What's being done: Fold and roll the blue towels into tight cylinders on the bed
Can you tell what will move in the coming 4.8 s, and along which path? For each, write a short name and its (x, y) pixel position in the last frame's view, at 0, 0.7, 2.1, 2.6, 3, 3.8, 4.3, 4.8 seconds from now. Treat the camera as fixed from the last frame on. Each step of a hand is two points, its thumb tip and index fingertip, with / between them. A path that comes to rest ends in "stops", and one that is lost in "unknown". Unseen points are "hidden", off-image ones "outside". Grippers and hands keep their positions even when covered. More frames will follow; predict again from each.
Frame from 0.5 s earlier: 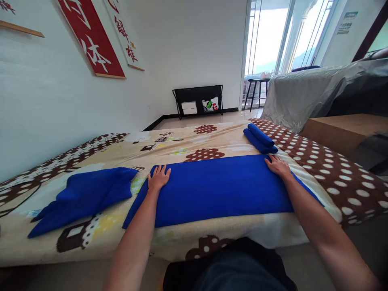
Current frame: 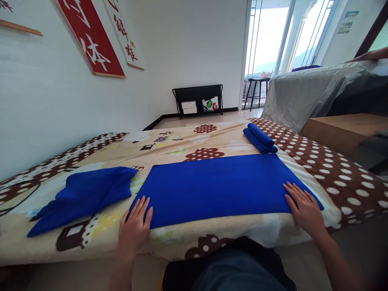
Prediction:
left hand: (152, 208)/(152, 195) (217, 192)/(220, 178) (213, 165)/(212, 159) (185, 167)/(183, 163) (179, 165)/(177, 160) (185, 167)/(183, 162) (167, 167)/(161, 165) (165, 169)/(161, 165)
right hand: (286, 197)/(282, 184) (219, 196)/(212, 181) (210, 168)/(212, 160) (248, 162)/(248, 157) (248, 159)/(249, 154) (254, 160)/(252, 157) (268, 158)/(271, 155) (272, 161)/(276, 158)

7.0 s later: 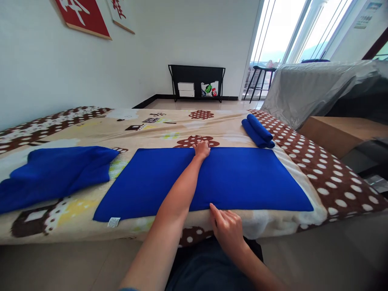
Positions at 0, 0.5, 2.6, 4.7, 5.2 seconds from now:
blue towel: (205, 177) (205, 177) (195, 96) hidden hidden
left hand: (210, 148)/(210, 148) (210, 147)/(208, 145) (73, 7)/(59, 6) unknown
right hand: (216, 211)/(210, 205) (217, 212)/(210, 205) outside/(286, 47) unknown

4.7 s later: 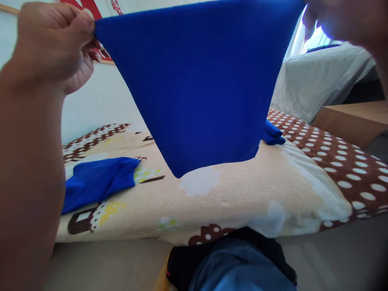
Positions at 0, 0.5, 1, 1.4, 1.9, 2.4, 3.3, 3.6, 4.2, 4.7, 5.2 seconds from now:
blue towel: hidden hidden (209, 151) (203, 106) (211, 164) (215, 172) stops

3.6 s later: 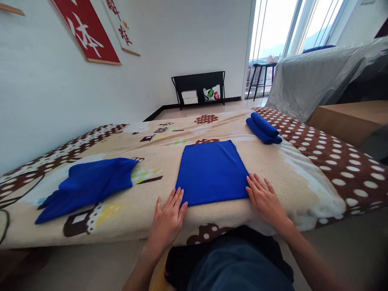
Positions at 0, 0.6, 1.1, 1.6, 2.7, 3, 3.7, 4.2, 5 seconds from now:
left hand: (186, 204)/(186, 188) (197, 165)/(195, 157) (205, 154)/(205, 148) (196, 149)/(194, 144) (209, 161)/(210, 154) (212, 184)/(214, 173) (179, 211)/(183, 195) (171, 213)/(178, 201) (170, 207)/(177, 203)
right hand: (247, 191)/(244, 177) (222, 162)/(225, 154) (207, 154)/(207, 148) (219, 146)/(221, 140) (213, 160)/(210, 154) (215, 184)/(213, 173) (248, 198)/(244, 182) (262, 202)/(252, 192) (259, 195)/(252, 194)

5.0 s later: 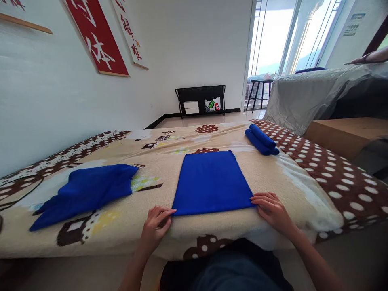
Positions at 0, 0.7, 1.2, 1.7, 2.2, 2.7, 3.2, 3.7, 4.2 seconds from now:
left hand: (169, 215)/(176, 212) (170, 219)/(175, 218) (173, 211)/(174, 212) (177, 214)/(185, 209) (205, 218)/(214, 207) (201, 206)/(201, 201) (181, 206)/(180, 203) (189, 206)/(195, 201) (197, 212)/(204, 207)
right hand: (258, 205)/(251, 204) (259, 203)/(252, 200) (256, 199)/(252, 197) (253, 204)/(246, 201) (227, 207)/(222, 202) (232, 201)/(232, 198) (243, 198)/(242, 194) (242, 202)/(235, 198) (232, 208)/(224, 203)

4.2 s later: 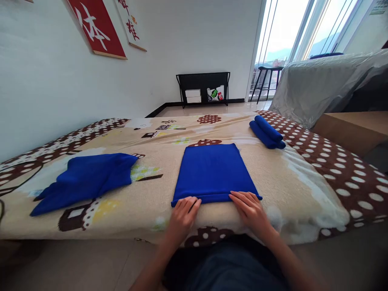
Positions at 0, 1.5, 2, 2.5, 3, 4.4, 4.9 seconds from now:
left hand: (197, 205)/(205, 200) (172, 202)/(178, 197) (186, 195)/(191, 188) (205, 197)/(209, 189) (189, 194)/(191, 185) (197, 184)/(199, 175) (186, 180)/(187, 172)
right hand: (234, 202)/(225, 197) (256, 195)/(254, 194) (239, 191)/(234, 186) (226, 194)/(221, 188) (240, 189)/(238, 180) (229, 179)/(229, 172) (243, 172)/(241, 165)

